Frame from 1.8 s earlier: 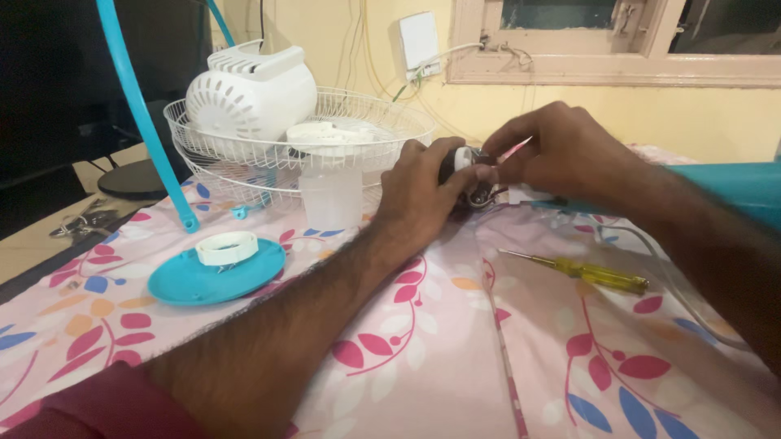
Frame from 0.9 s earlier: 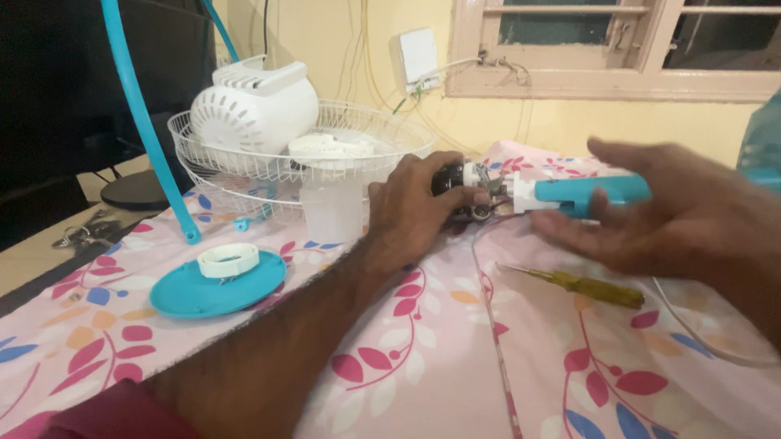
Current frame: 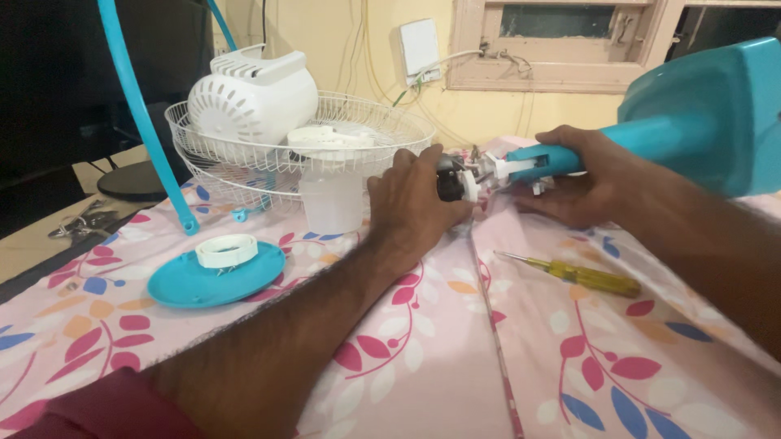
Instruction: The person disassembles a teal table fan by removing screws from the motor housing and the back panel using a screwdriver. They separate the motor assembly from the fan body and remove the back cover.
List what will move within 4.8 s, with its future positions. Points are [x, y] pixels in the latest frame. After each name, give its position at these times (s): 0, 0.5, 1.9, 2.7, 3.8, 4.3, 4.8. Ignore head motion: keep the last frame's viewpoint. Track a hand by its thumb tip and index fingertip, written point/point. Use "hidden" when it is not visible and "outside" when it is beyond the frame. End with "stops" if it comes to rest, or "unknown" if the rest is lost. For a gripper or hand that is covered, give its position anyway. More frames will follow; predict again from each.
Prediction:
teal fan stand with base: [669, 137] [655, 155] [680, 109] [670, 118] [660, 115] [665, 111] [654, 108]
black and white fan motor: [454, 180] [457, 185] [466, 147] [454, 175] [460, 180] stops
left hand: [474, 215]/[441, 154] [480, 222]/[437, 147] [497, 171]/[440, 137] [473, 210]/[414, 143] [494, 210]/[420, 160] [489, 207]/[423, 154] [473, 196]/[439, 150]
right hand: [540, 133]/[528, 156] [553, 138]/[516, 162] [576, 101]/[568, 115] [566, 131]/[565, 133] [566, 105]/[553, 126] [565, 97]/[553, 138] [565, 100]/[557, 125]

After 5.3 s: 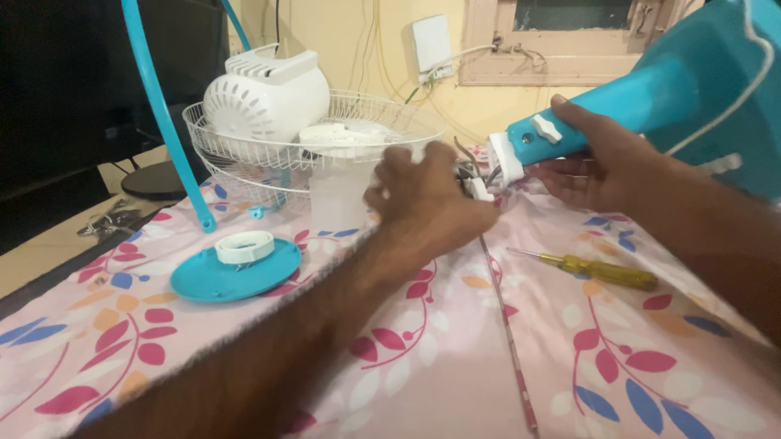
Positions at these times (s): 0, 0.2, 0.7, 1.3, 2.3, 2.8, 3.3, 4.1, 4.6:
teal fan stand with base: [665, 98] [668, 90] [674, 98] [698, 87] stops
black and white fan motor: [470, 183] [469, 203] stops
yellow screwdriver: [591, 268] [591, 268] [580, 263] [583, 151] [571, 159] [561, 146] [577, 141] [594, 126] [589, 131]
left hand: [503, 202]/[442, 156] [530, 167]/[493, 95] [515, 176]/[497, 135] [518, 175]/[520, 123] [527, 167]/[515, 130] [531, 169]/[522, 131] [531, 167]/[527, 125] stops
right hand: [557, 103]/[548, 142] [568, 98]/[555, 143] [609, 278]/[622, 273] [576, 155]/[599, 158] [571, 152]/[544, 166] [557, 147]/[575, 164] [561, 132]/[589, 133] [575, 134]/[584, 110] [559, 137]/[573, 119]

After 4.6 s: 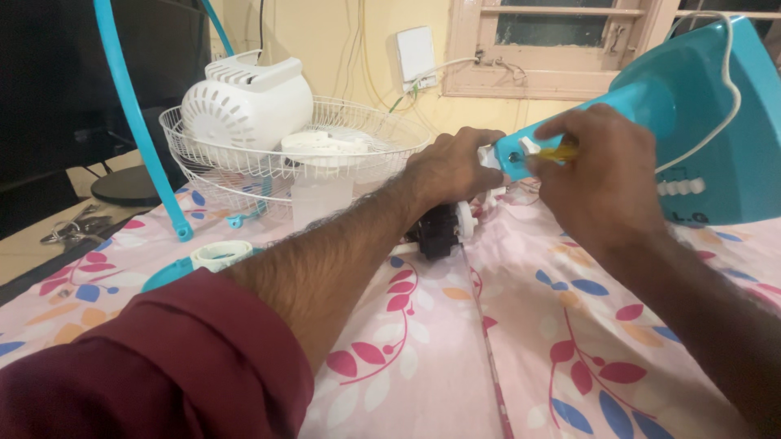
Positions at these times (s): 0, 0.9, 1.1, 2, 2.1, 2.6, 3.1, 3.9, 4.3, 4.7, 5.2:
yellow screwdriver: [556, 154] [551, 151] [561, 156] [565, 154] [562, 155] [551, 160] [551, 162] [560, 162] [539, 164] [535, 162] [554, 167]
left hand: [502, 182]/[500, 142] [503, 180]/[500, 142] [505, 182]/[499, 143] [497, 188]/[499, 156] [493, 189]/[495, 159] [494, 187]/[498, 167] [495, 186]/[488, 152] [494, 184]/[483, 152] [505, 175]/[486, 174] stops
right hand: [530, 157]/[543, 140] [542, 158]/[550, 136] [531, 150]/[558, 134] [547, 153]/[555, 136] [547, 158]/[552, 140] [539, 166]/[539, 141] [543, 169]/[551, 145] [542, 155]/[550, 135] [542, 160]/[554, 151] [534, 164]/[547, 164] [544, 158]/[549, 150]

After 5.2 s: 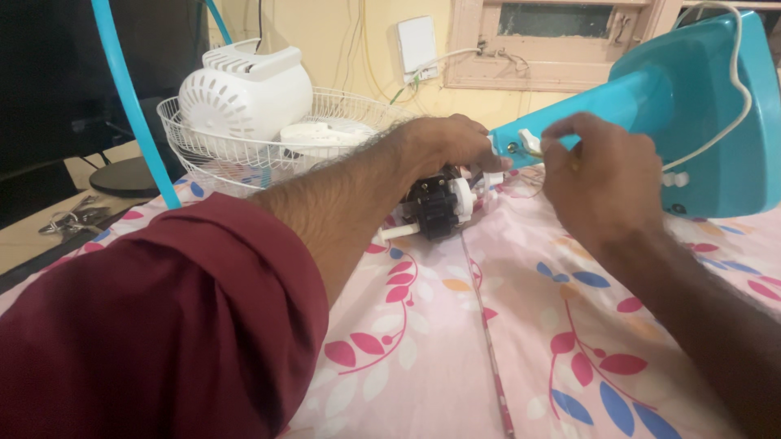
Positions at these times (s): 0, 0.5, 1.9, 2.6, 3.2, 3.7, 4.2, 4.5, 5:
teal fan stand with base: [654, 105] [656, 106] [616, 76] [643, 85] [654, 106] [655, 108] [661, 114] [662, 112] [674, 109]
yellow screwdriver: [559, 159] [568, 154] hidden [510, 194] [535, 148] [541, 154] [547, 159] [568, 163] [578, 164]
left hand: [509, 167]/[490, 169] [503, 178]/[495, 163] [493, 142]/[474, 130] [506, 151]/[488, 133] [514, 163]/[500, 146] [507, 166]/[501, 152] [508, 160]/[501, 143] [510, 157]/[499, 141] [508, 158]/[505, 148]
right hand: [549, 149]/[554, 141] [541, 151]/[550, 140] [479, 171]/[481, 182] [482, 215]/[511, 205] [544, 158]/[538, 184] [553, 160]/[550, 163] [555, 159]/[549, 167] [552, 164]/[554, 153] [556, 142]/[561, 148]

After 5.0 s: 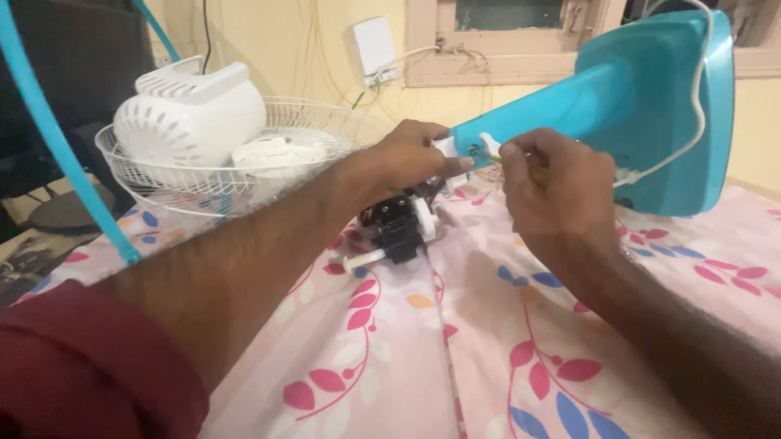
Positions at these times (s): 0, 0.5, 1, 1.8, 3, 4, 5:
yellow screwdriver: [530, 169] [524, 160] [519, 178] [524, 166] [500, 173] [519, 179] [530, 181]
right hand: [506, 151]/[512, 155] [504, 157]/[512, 143] [508, 182]/[507, 167] [496, 172]/[504, 189] [500, 183]/[502, 188] [502, 167]/[508, 144] [496, 169]/[520, 152]

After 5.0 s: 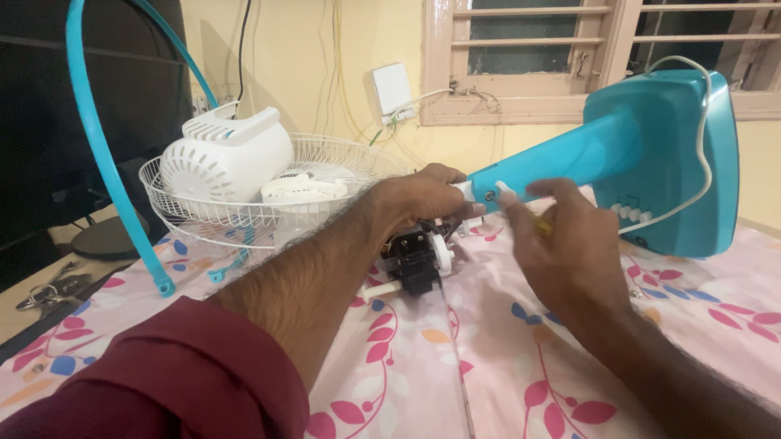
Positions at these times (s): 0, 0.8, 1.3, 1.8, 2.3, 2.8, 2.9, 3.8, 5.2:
teal fan stand with base: [622, 151] [624, 149] [623, 149] [628, 151] [627, 152] [629, 151] [632, 151] [625, 152] [642, 153]
yellow screwdriver: [539, 224] [527, 219] [532, 225] [517, 218] [514, 216] [511, 217] [516, 219] [554, 231] [559, 219]
left hand: [481, 207]/[476, 202] [482, 209]/[478, 202] [477, 209]/[472, 193] [482, 210]/[474, 192] [482, 211]/[475, 193] [483, 211]/[473, 186] [482, 211]/[477, 188] [478, 211]/[466, 184] [474, 221]/[473, 184]
right hand: [507, 213]/[530, 196] [512, 215]/[518, 194] [523, 240]/[528, 219] [522, 221]/[522, 252] [518, 227]/[533, 248] [517, 227]/[510, 237] [511, 232]/[508, 237] [491, 227]/[488, 202] [485, 201]/[491, 200]

